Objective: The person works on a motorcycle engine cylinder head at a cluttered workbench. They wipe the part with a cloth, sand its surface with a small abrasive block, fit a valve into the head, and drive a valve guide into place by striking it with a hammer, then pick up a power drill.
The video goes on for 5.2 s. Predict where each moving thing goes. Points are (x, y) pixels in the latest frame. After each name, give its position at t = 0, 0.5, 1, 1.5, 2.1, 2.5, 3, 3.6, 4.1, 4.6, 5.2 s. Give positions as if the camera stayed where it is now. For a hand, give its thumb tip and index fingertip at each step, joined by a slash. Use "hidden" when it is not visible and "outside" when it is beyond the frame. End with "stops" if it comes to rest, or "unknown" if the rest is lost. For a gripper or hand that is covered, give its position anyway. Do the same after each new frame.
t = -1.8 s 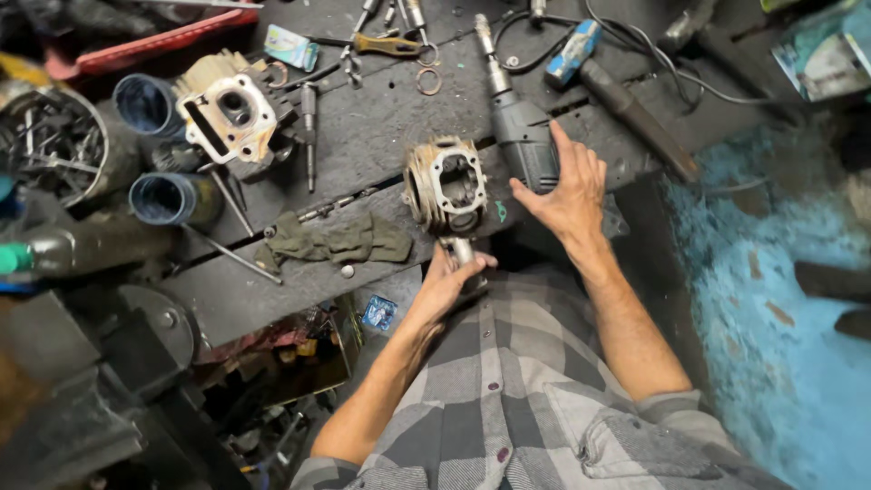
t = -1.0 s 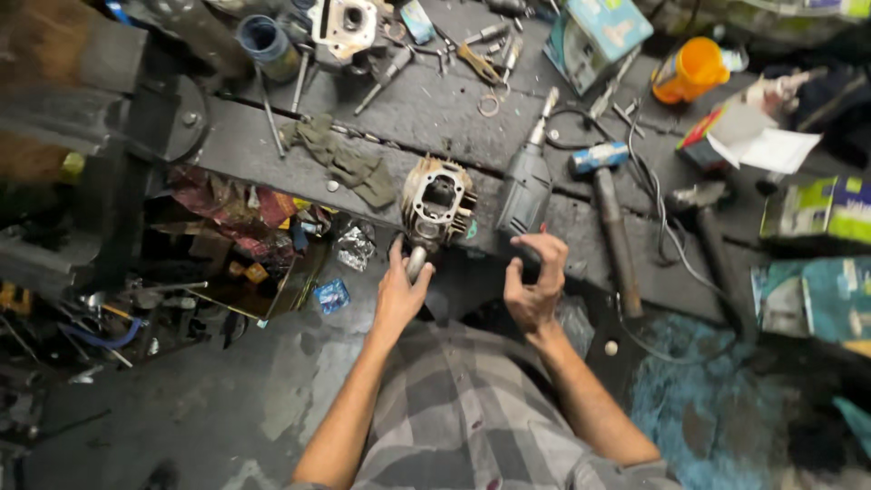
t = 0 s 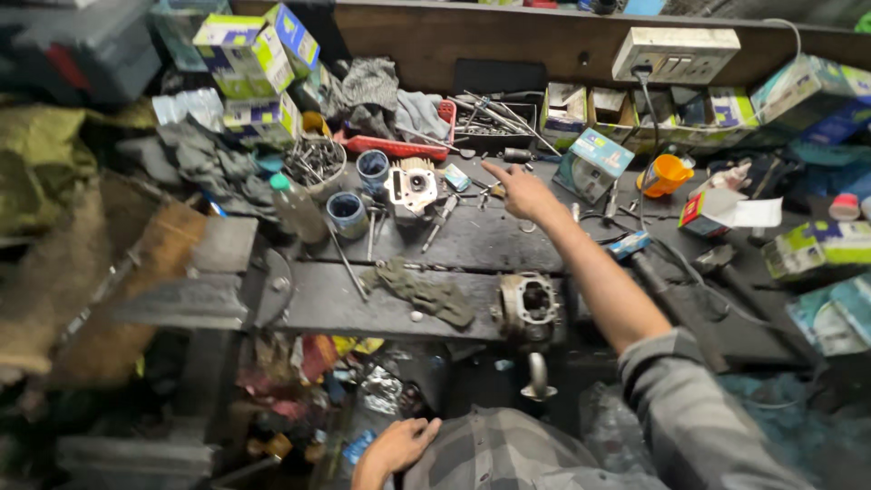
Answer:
teal cardboard parts box (closed): (593, 166) (593, 166) (593, 166) (593, 166) (593, 166) (588, 179) (586, 175) (587, 173) (575, 178) (583, 175) (569, 165)
left hand: (436, 426)/(425, 434) (384, 388)/(382, 384) (437, 298)/(439, 301) (464, 240)/(475, 241) (445, 264)/(444, 253) (458, 273)/(458, 256) (462, 282)/(465, 265) (459, 280)/(461, 262) (459, 280)/(461, 262) (459, 280)/(459, 258) (455, 280)/(453, 255)
right hand: (504, 195)/(479, 162) (491, 194)/(488, 186) (487, 186)/(490, 181) (475, 249)/(482, 233) (570, 168)/(589, 145) (566, 144)/(617, 132) (566, 140)/(598, 118) (570, 128)/(598, 119) (566, 138)/(580, 115) (565, 137)/(586, 119) (569, 126)/(595, 98)

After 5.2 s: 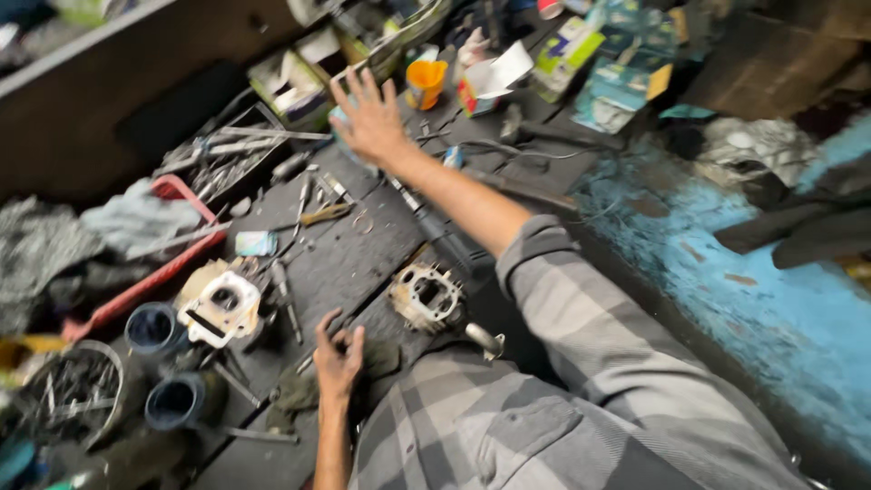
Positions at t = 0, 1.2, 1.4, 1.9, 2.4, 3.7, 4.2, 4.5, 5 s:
teal parts box with yellow flap edge: (612, 102) (612, 102) (612, 102) (612, 102) (596, 100) (586, 97) stops
teal parts box with yellow-lined lid: (645, 48) (645, 48) (645, 48) (645, 48) (645, 48) (664, 45) (638, 59) stops
left hand: (359, 327)/(335, 309) (370, 266)/(354, 259) (443, 229)/(432, 220) (581, 207)/(575, 199) (566, 148)/(563, 146) (663, 40)/(654, 38) (663, 72)/(653, 71) (661, 84)/(656, 67) (670, 68)/(656, 63)
right hand: (320, 111)/(318, 65) (659, 209)/(653, 198) (681, 213)/(674, 205) (623, 141)/(620, 127) (598, 147)/(601, 107) (716, 36)/(715, 37) (637, 71)/(634, 70) (621, 81)/(621, 77) (617, 74)/(614, 75)

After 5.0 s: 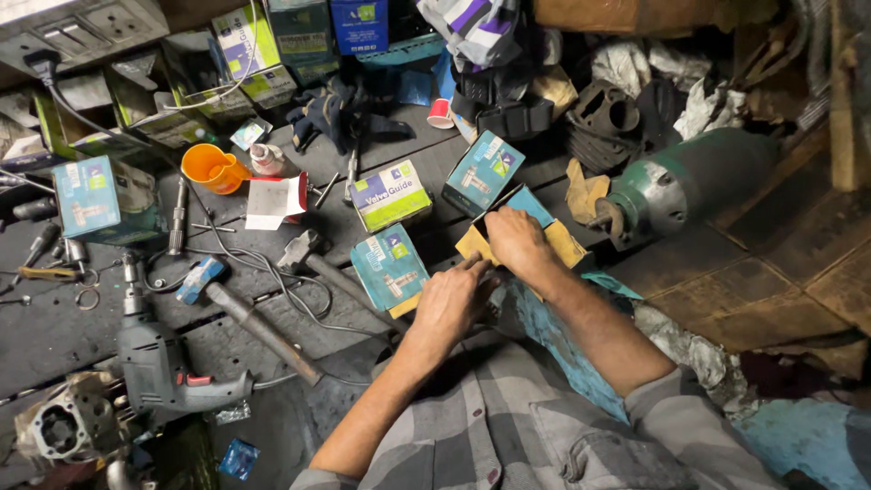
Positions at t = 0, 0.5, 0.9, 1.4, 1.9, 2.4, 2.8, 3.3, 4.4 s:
teal parts box with yellow-lined lid: (524, 218) (503, 219) stops
small teal and white carton: hidden (499, 276) (493, 330) (452, 412) outside outside outside outside hidden
left hand: (496, 281)/(489, 264) (513, 306)/(484, 257) (512, 344)/(489, 308) (456, 424)/(445, 396) outside outside outside outside outside
right hand: (498, 229)/(498, 228) (505, 277)/(504, 240) (515, 332)/(509, 316) (471, 392)/(456, 397) outside outside outside outside outside

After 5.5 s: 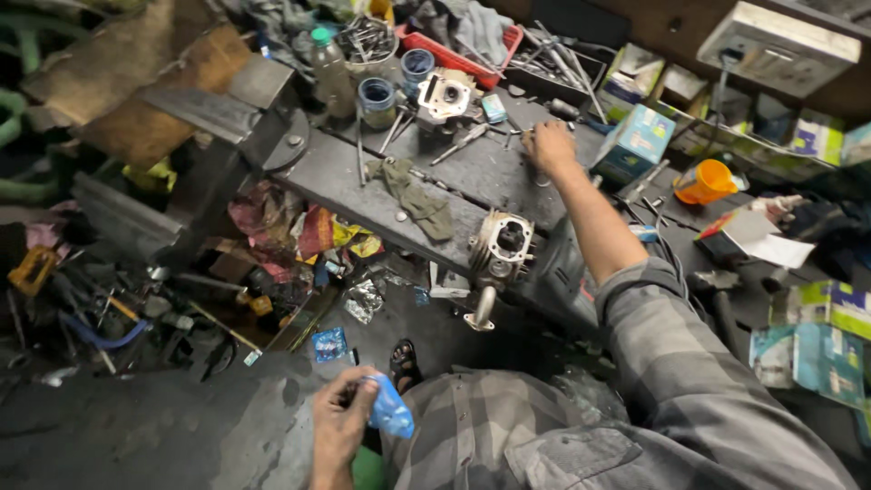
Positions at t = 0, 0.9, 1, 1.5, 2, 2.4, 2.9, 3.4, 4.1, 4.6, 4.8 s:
blue plastic packet: (389, 407) (473, 183) (483, 184) (454, 177) (461, 170) (496, 174) (497, 173) stops
yellow utility knife: (531, 142) (579, 266) (583, 280) (559, 203) (547, 194) (542, 201) (519, 182) (509, 180) (558, 151) (549, 162) (549, 162)
left hand: (373, 382)/(374, 375) (484, 164)/(474, 156) (501, 163)/(491, 150) (470, 136)/(466, 133) (461, 182)/(452, 164) (494, 171)/(506, 157) (491, 172)/(497, 158) (489, 173)/(487, 172) (496, 194)/(495, 179) (504, 182)/(501, 174) (506, 172)/(502, 169)
right hand: (516, 131)/(533, 124) (585, 287)/(584, 265) (594, 288)/(590, 271) (564, 214)/(560, 207) (556, 206)/(550, 198) (549, 211)/(555, 205) (519, 191)/(514, 180) (515, 191)/(506, 187) (541, 182)/(547, 158) (508, 178)/(516, 173) (513, 186)/(524, 181)

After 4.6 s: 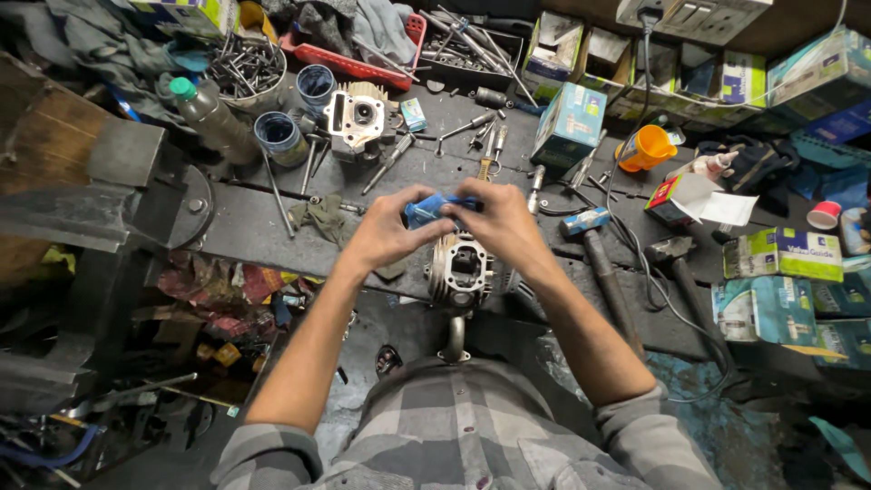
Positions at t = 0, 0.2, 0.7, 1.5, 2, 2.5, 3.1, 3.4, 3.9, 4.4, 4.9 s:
blue plastic packet: (429, 210) (432, 229) (437, 254) (496, 287) (499, 296) (410, 368) hidden hidden hidden hidden hidden
small metal valve guide: hidden hidden hidden hidden hidden (496, 315) (501, 302) (517, 297) (430, 225) (425, 167) (425, 167)
small metal valve guide: hidden hidden hidden hidden hidden (504, 297) (516, 285) (528, 288) (531, 286) (538, 284) (545, 288)
left hand: (443, 218)/(438, 205) (442, 221)/(437, 214) (434, 208)/(438, 227) (503, 296)/(494, 258) (493, 301)/(481, 292) (368, 358)/(391, 321) (499, 319)/(493, 292) (511, 313)/(509, 293) (427, 237)/(415, 228) (420, 189)/(407, 176) (448, 288)/(466, 303)
right hand: (447, 211)/(454, 201) (454, 231)/(464, 224) (463, 291)/(464, 294) (503, 281)/(477, 271) (508, 287)/(487, 280) (528, 285)/(494, 263) (542, 277)/(509, 255) (558, 279)/(521, 254) (541, 277)/(527, 269) (551, 280)/(524, 271) (542, 296)/(529, 288)

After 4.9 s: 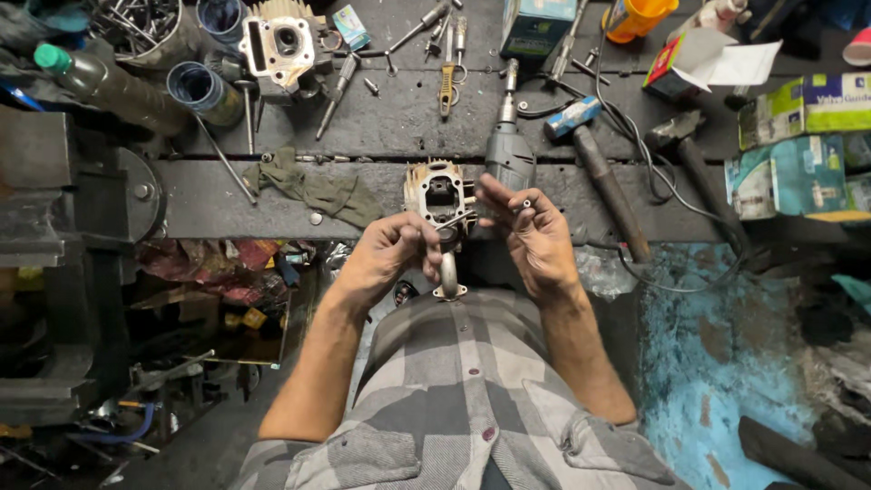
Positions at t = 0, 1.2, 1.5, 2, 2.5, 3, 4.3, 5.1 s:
small metal valve guide: (527, 204) (495, 246) (492, 253) (504, 254) (498, 260) (438, 208) (456, 229) (471, 243)
thin steel valve stem: (453, 220) (468, 248) (466, 256) (475, 260) (477, 265) (455, 233) hidden hidden
left hand: (415, 228)/(441, 237) (438, 251)/(441, 259) (433, 258)/(439, 262) (433, 263)/(444, 270) (464, 269)/(473, 272) (438, 216)/(455, 201) (457, 223)/(472, 224) (459, 268)/(496, 207)
right hand: (524, 214)/(510, 207) (497, 250)/(497, 234) (495, 255)/(494, 240) (503, 258)/(502, 244) (491, 272)/(483, 255) (459, 259)/(473, 224) (475, 254)/(470, 247) (484, 231)/(527, 237)

